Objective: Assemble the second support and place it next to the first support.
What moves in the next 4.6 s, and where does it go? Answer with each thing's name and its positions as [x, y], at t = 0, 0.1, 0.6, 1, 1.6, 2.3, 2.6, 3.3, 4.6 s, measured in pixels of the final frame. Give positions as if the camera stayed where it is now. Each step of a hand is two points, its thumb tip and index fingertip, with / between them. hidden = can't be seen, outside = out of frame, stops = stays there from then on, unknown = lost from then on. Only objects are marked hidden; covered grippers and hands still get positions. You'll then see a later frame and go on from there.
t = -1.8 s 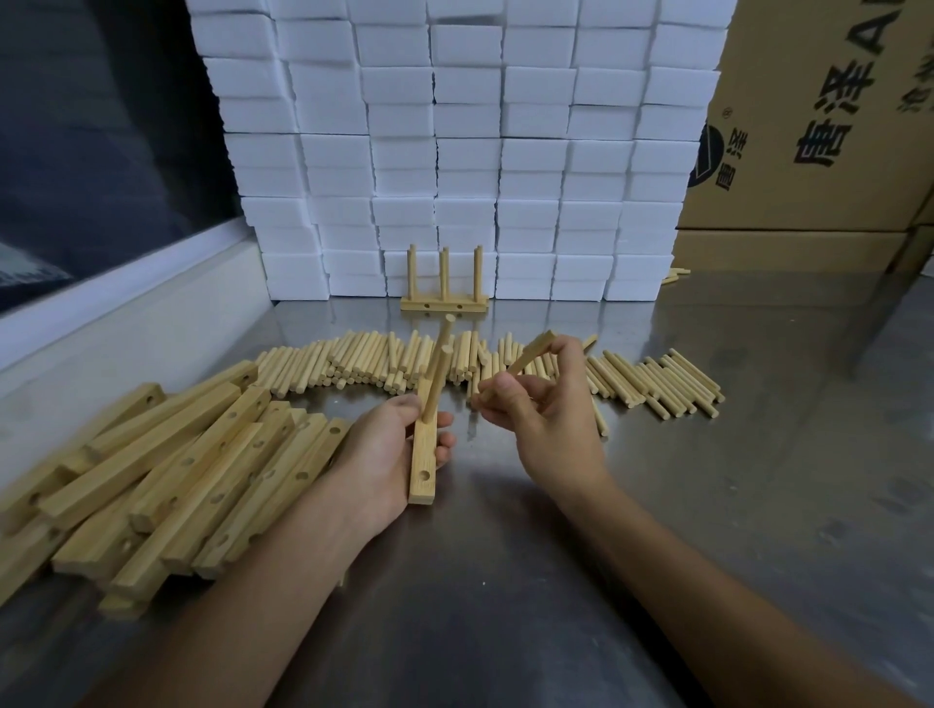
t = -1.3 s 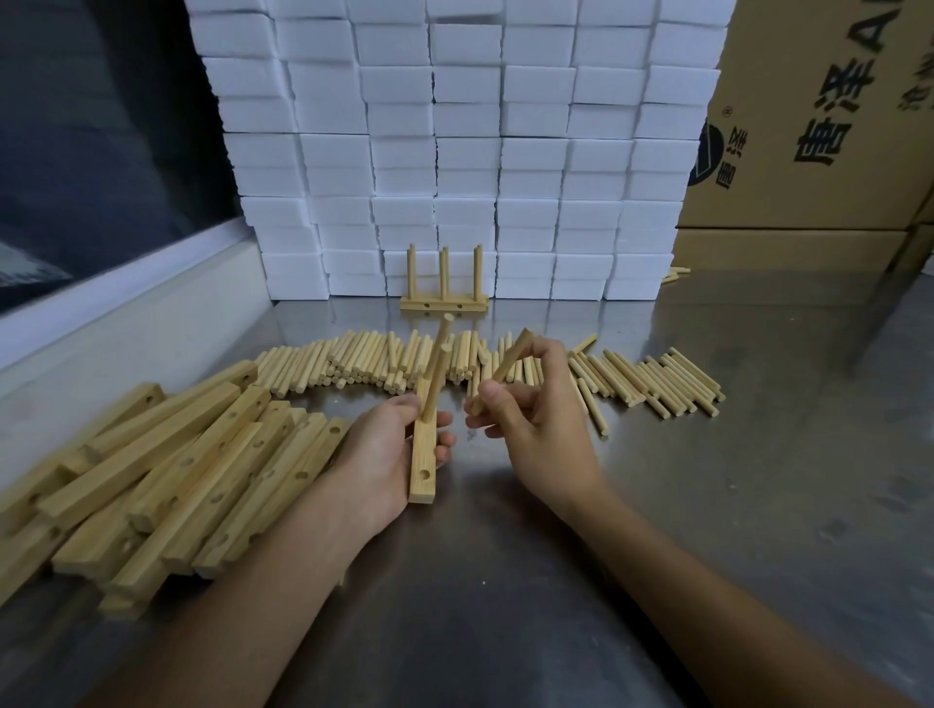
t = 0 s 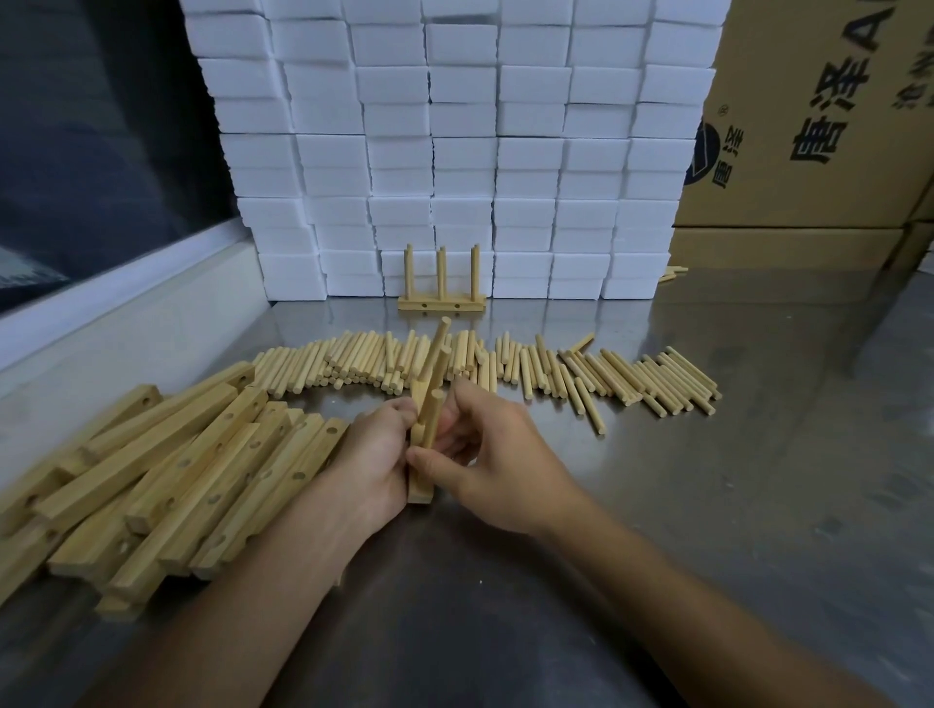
wooden bar with holes and two fitted dowels: [420, 438] [419, 438] [418, 438] [416, 440] [422, 436] [458, 408] [453, 404] [476, 368] [442, 309]
round wooden dowel: [430, 426] [425, 426] [421, 434] [419, 433] [441, 410] [526, 364] [521, 359] [542, 329] [482, 278]
left hand: [417, 425]/[434, 405] [419, 421]/[436, 405] [419, 415]/[437, 409] [418, 418]/[430, 413] [421, 400]/[450, 400] [441, 405]/[443, 394] [437, 397]/[443, 388] [446, 399]/[426, 379] [424, 409]/[416, 410]
right hand: [413, 453]/[435, 435] [410, 451]/[429, 435] [417, 451]/[406, 452] [410, 455]/[414, 454] [426, 430]/[438, 437] [513, 375]/[513, 399] [490, 394]/[505, 414] [520, 368]/[521, 372] [464, 303]/[487, 298]

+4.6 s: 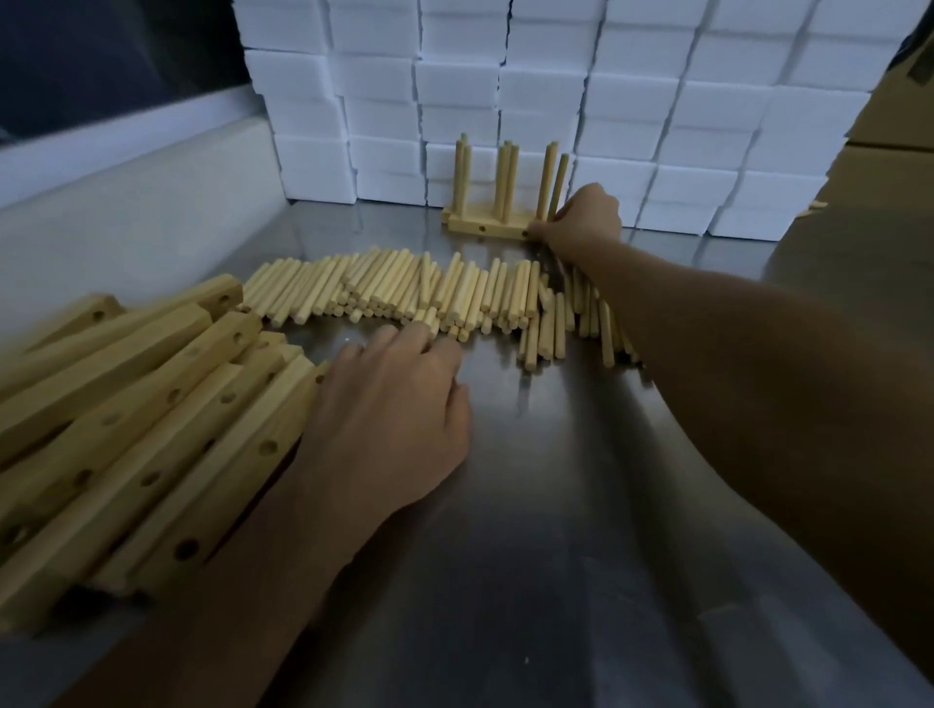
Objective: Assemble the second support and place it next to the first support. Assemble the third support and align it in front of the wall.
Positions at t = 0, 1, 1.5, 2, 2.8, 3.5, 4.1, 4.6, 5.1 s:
wooden bar with holes: hidden hidden hidden hidden [389, 481] [502, 360] [501, 358] [481, 351] [487, 361]
left hand: [464, 368]/[454, 367] [465, 367]/[454, 365] [461, 359]/[453, 358] [420, 356]/[389, 329] [441, 305]/[452, 299] [510, 293]/[488, 261] [521, 314]/[520, 270] [501, 319]/[493, 290] [509, 324]/[497, 293]
right hand: [527, 223]/[557, 218] [530, 217]/[546, 222] [539, 196]/[548, 198] [580, 279]/[568, 289] [582, 274]/[569, 287] [529, 286]/[526, 302] [527, 288]/[511, 313] [543, 304]/[537, 305] [549, 329]/[564, 331]

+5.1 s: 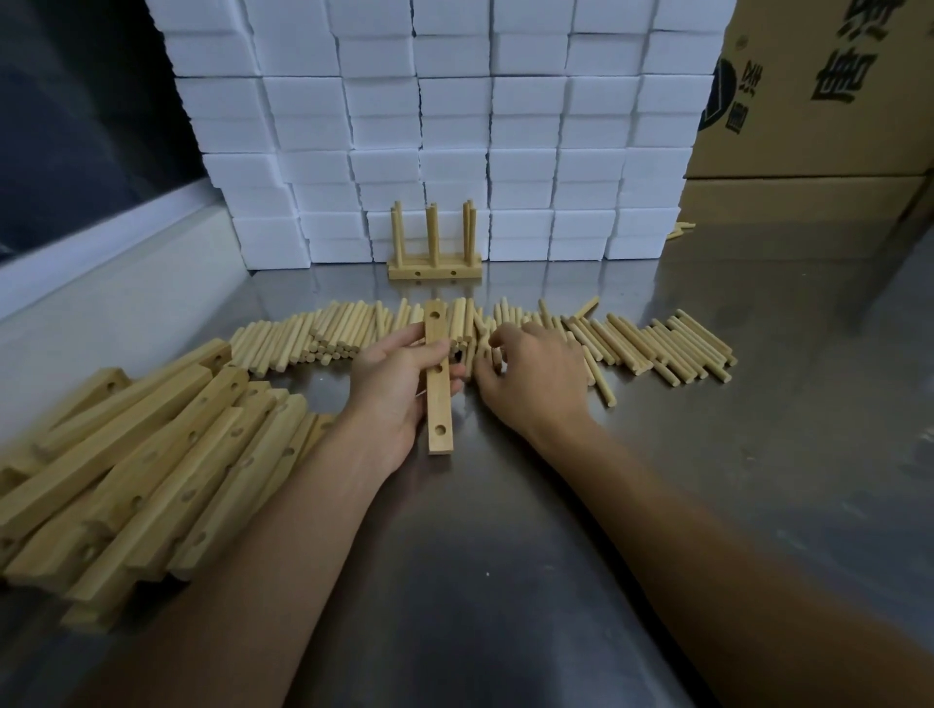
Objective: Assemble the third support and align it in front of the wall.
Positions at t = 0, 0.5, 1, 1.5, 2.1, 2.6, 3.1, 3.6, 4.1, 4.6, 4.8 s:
wooden bar with holes: [438, 378] [433, 388] [433, 386] [440, 375] [429, 371] [432, 371] [437, 377] [448, 360] [419, 345] stops
round wooden dowel: hidden hidden [505, 356] [469, 332] [483, 320] [490, 324] [493, 337] [514, 324] [453, 271] stops
round wooden dowel: hidden hidden hidden hidden hidden hidden hidden hidden hidden [531, 338] [530, 317]
left hand: [449, 347]/[438, 325] [429, 365]/[436, 335] [430, 364]/[438, 334] [444, 352]/[434, 310] [448, 353]/[435, 304] [453, 359]/[454, 301] [449, 370]/[447, 319] [455, 376]/[444, 316] [422, 348]/[422, 334] [419, 347]/[431, 338] [419, 348]/[432, 338]
right hand: [482, 347]/[495, 347] [484, 367]/[501, 370] [508, 369]/[515, 365] [494, 337]/[497, 358] [496, 321]/[501, 333] [505, 326]/[506, 336] [510, 334]/[511, 370] [516, 310]/[514, 336] [525, 357]/[536, 344] [549, 342]/[551, 337] [562, 313]/[557, 313]

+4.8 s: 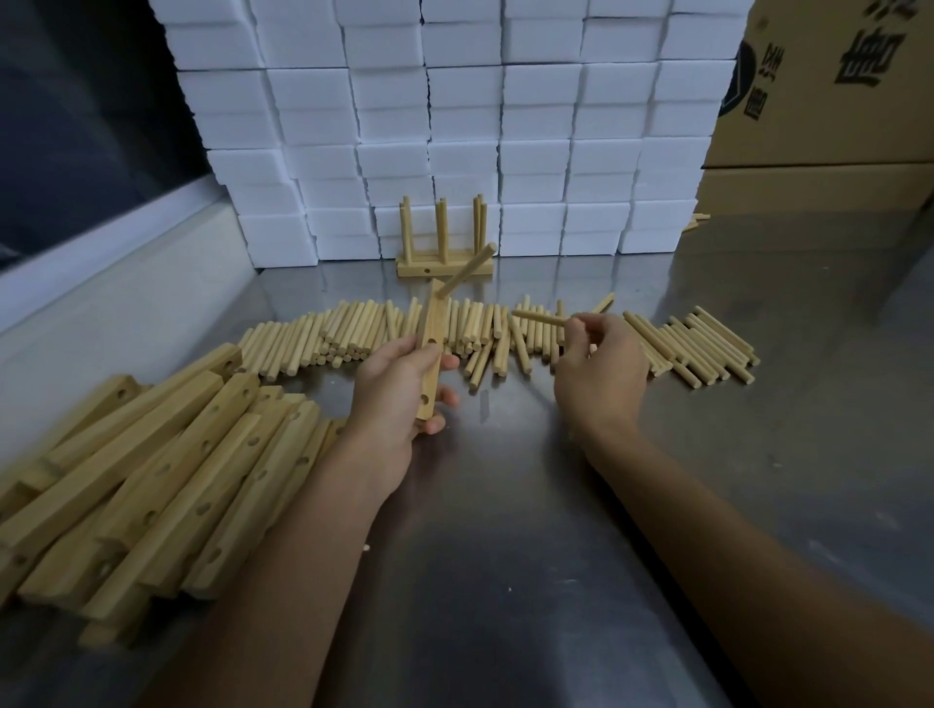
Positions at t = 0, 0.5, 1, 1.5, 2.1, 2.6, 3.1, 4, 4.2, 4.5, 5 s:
round wooden dowel: [467, 270] [453, 258] [447, 259] [454, 264] [464, 267] [475, 272] [491, 283] [480, 288] stops
round wooden dowel: [546, 318] [555, 366] [541, 337] [528, 323] [503, 328] [494, 325] [479, 333] [466, 334] stops
left hand: [433, 351]/[447, 341] [438, 357]/[447, 335] [435, 349]/[449, 338] [438, 352]/[448, 341] [446, 355]/[458, 346] [449, 356]/[458, 346] [442, 378]/[453, 348] [439, 363]/[451, 355] [438, 360]/[453, 354] [440, 363]/[443, 350] [434, 350]/[452, 351]
right hand: [580, 314]/[574, 314] [584, 290]/[570, 306] [528, 324]/[523, 305] [519, 302]/[538, 289] [538, 307]/[473, 322] [523, 301]/[461, 319] [500, 312]/[451, 324] [497, 308]/[492, 318] [497, 309]/[495, 316] [501, 311]/[491, 309] [493, 298]/[488, 300]

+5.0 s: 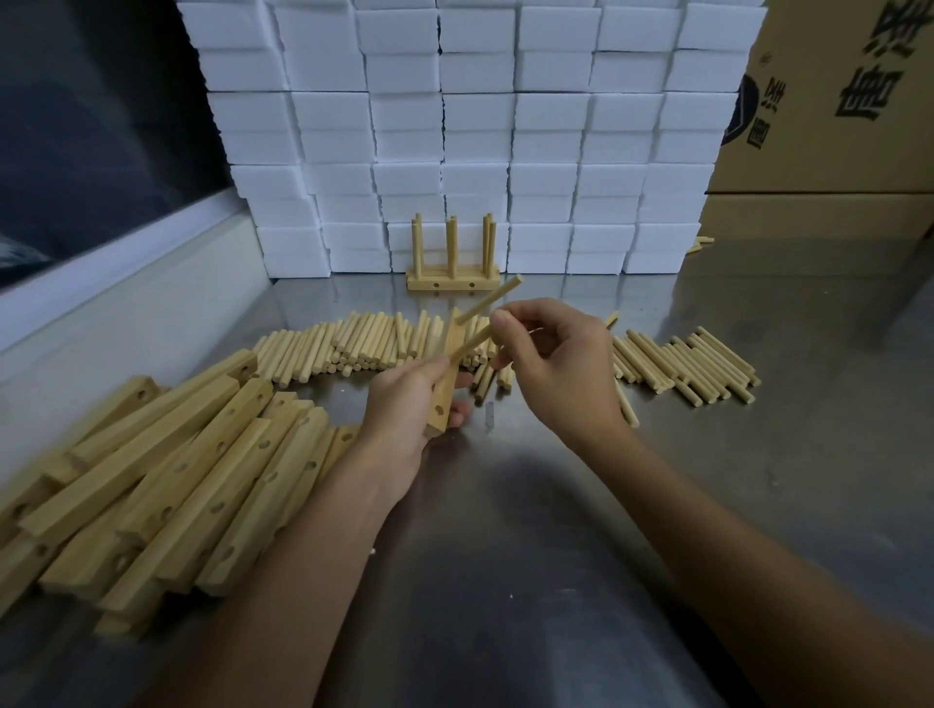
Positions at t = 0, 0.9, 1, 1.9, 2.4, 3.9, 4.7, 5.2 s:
wooden bar with holes: [447, 366] [419, 385] stops
round wooden dowel: [489, 299] [419, 297] [424, 297] [429, 297] [433, 298] [428, 298] [412, 299] [420, 300]
round wooden dowel: [476, 340] [426, 342] [431, 341] [435, 344] [439, 344] [434, 343] [420, 341] [429, 344]
round wooden dowel: hidden hidden hidden hidden [567, 334] [528, 360] [461, 398] [448, 401]
left hand: [441, 362]/[459, 363] [402, 344]/[442, 366] [402, 343]/[442, 367] [405, 343]/[444, 368] [407, 342]/[446, 365] [408, 340]/[446, 365] [404, 343]/[444, 365] [397, 345]/[437, 365]
right hand: [500, 313]/[495, 315] [532, 351]/[555, 328] [534, 370]/[558, 349] [539, 372]/[555, 380] [586, 342]/[589, 365] [497, 339]/[534, 386] [445, 390]/[434, 411] [429, 415]/[430, 418]

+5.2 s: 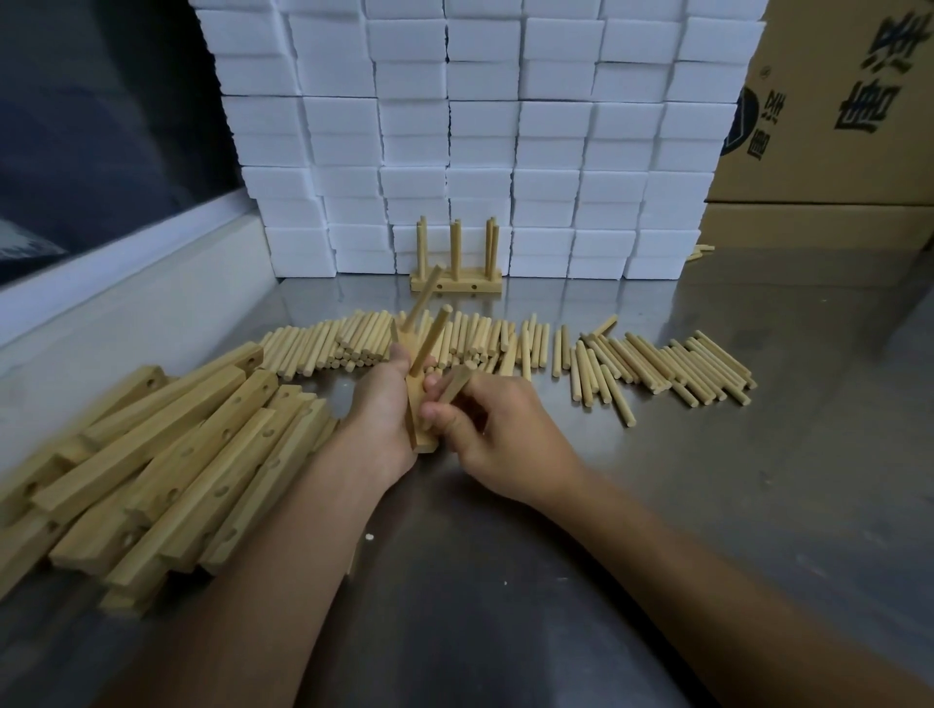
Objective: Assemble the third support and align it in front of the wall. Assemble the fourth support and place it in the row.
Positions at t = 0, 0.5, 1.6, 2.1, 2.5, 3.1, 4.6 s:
wooden bar with holes: [416, 382] [415, 382] [426, 361] [482, 307] [465, 297] [456, 290] [467, 289]
round wooden dowel: [423, 298] [415, 297] [392, 285] [441, 251] [431, 261] [425, 254] [435, 253]
round wooden dowel: [430, 340] [424, 341] [440, 307] [488, 262] [467, 263] [460, 257] [469, 255]
round wooden dowel: [448, 394] [441, 395] [498, 328] [540, 267] [506, 261] [496, 257] [503, 256]
left hand: [399, 340]/[438, 361] [402, 342]/[438, 361] [401, 339]/[427, 340] [427, 338]/[434, 348] [424, 340]/[444, 351] [423, 339]/[446, 349] [478, 368]/[448, 367]
right hand: [429, 407]/[429, 411] [422, 401]/[430, 415] [457, 375]/[467, 372] [514, 306]/[518, 307] [491, 293]/[506, 298] [497, 289]/[504, 282] [531, 326]/[529, 330]

